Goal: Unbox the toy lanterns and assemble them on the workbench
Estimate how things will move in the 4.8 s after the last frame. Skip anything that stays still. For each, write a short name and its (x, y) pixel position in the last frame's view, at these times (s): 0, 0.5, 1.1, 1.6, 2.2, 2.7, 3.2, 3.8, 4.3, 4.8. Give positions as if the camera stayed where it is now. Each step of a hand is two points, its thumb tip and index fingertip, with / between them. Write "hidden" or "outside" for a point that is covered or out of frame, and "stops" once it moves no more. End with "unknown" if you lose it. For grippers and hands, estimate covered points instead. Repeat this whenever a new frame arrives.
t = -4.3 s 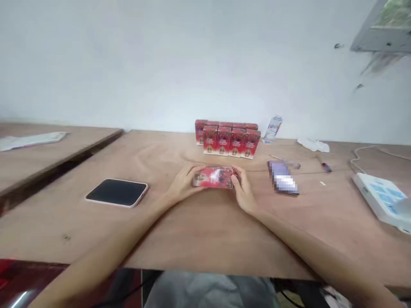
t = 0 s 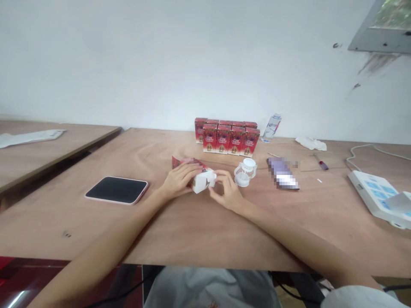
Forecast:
red lantern box: (195, 174) (192, 167) (191, 164) (159, 145) (143, 144) stops
red lantern box: (210, 139) (210, 139) (210, 139) (210, 139) (210, 139) (209, 138) (203, 156) (203, 174) (206, 175) (202, 176)
left hand: (199, 184)/(203, 172) (197, 178)/(206, 168) (195, 176)/(202, 164) (161, 149)/(170, 139) (176, 136)/(171, 120) (215, 145)/(208, 133) (208, 169)/(206, 157) (218, 203)/(217, 178) (207, 186)/(210, 168) (206, 185)/(212, 172)
right hand: (212, 188)/(213, 181) (209, 192)/(206, 184) (211, 192)/(207, 185) (212, 193)/(198, 184) (212, 193)/(198, 182) (211, 193)/(199, 181) (213, 187)/(219, 168) (211, 194)/(215, 170) (215, 190)/(219, 167) (218, 188)/(215, 168)

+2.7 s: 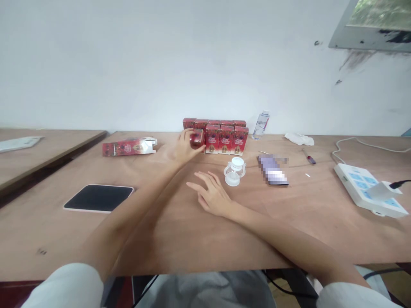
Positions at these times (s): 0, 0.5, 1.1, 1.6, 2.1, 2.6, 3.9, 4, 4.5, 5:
red lantern box: (197, 139) (186, 159) (188, 177) (192, 178) (189, 179) (186, 176) (172, 165) (170, 162) (143, 153) (163, 164)
gold toy lantern: hidden hidden hidden hidden hidden hidden hidden (202, 163) (203, 149) (218, 161)
left hand: (204, 145)/(197, 133) (196, 171)/(191, 159) (207, 205)/(203, 180) (196, 188)/(198, 170) (196, 188)/(201, 173) (191, 186)/(191, 167) (180, 174)/(187, 166) (176, 171)/(179, 161) (158, 158)/(138, 143) (154, 155)/(163, 160)
right hand: (201, 195)/(188, 184) (202, 189)/(206, 169) (200, 196)/(202, 172) (204, 192)/(207, 168) (208, 189)/(204, 170) (205, 186)/(200, 179) (205, 168)/(205, 169) (207, 162)/(209, 162) (220, 139)/(223, 140) (222, 149)/(221, 150)

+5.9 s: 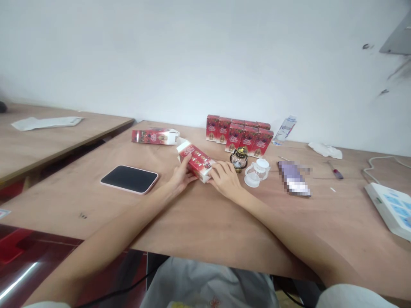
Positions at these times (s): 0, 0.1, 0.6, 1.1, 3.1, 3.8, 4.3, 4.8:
white toy lantern: (257, 173) (257, 173) (257, 173) (257, 173) (257, 173) (257, 173) (257, 173) (262, 162)
red lantern box: (197, 163) (197, 163) (197, 161) (198, 162) (151, 143) stops
right hand: (208, 178)/(209, 174) (208, 179)/(210, 176) (215, 173)/(218, 163) (213, 176)/(217, 163) (246, 149)/(260, 140) (249, 143)/(262, 137) (269, 164)/(271, 158) (256, 168)/(266, 159)

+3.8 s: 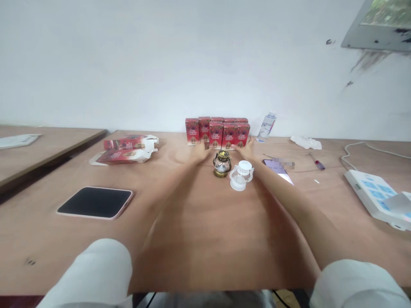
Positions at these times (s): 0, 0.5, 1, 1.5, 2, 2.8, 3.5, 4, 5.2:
white toy lantern: (241, 175) (241, 175) (247, 163) stops
gold toy lantern: (222, 163) (222, 163) (221, 160) (199, 181) (195, 183) (166, 160) (175, 169) (184, 180) (170, 165)
left hand: (211, 148)/(206, 144) (200, 148)/(201, 144) (225, 173)/(221, 161) (204, 189)/(196, 181) (192, 171)/(191, 173) (163, 159)/(164, 163) (186, 170)/(179, 158) (193, 178)/(193, 166) (176, 167)/(173, 155)
right hand: (233, 144)/(245, 136) (253, 165)/(255, 158) (242, 170)/(251, 159) (205, 197)/(204, 185) (225, 170)/(222, 176) (214, 167)/(213, 173) (197, 178)/(196, 171) (199, 175)/(197, 175) (192, 168)/(192, 168)

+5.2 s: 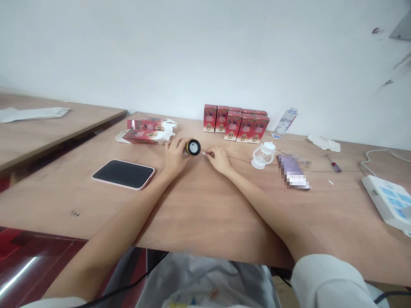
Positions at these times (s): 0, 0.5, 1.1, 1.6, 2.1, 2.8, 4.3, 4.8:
gold toy lantern: (191, 147) (198, 152) (198, 153) (197, 152) (194, 148) (198, 152) stops
left hand: (193, 151)/(191, 139) (200, 154)/(200, 144) (199, 153)/(201, 146) (199, 152)/(199, 145) (193, 151)/(193, 139) (196, 152)/(200, 142) stops

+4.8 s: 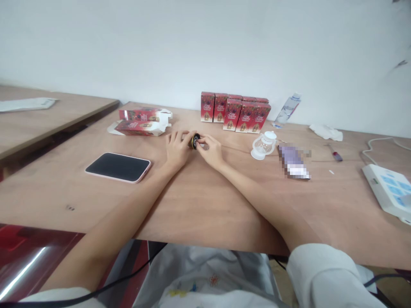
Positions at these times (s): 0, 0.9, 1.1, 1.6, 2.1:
right hand: (197, 142)/(197, 145) (197, 141)/(198, 142) (197, 141)/(198, 142) (202, 139)/(204, 141) (206, 142)/(206, 144)

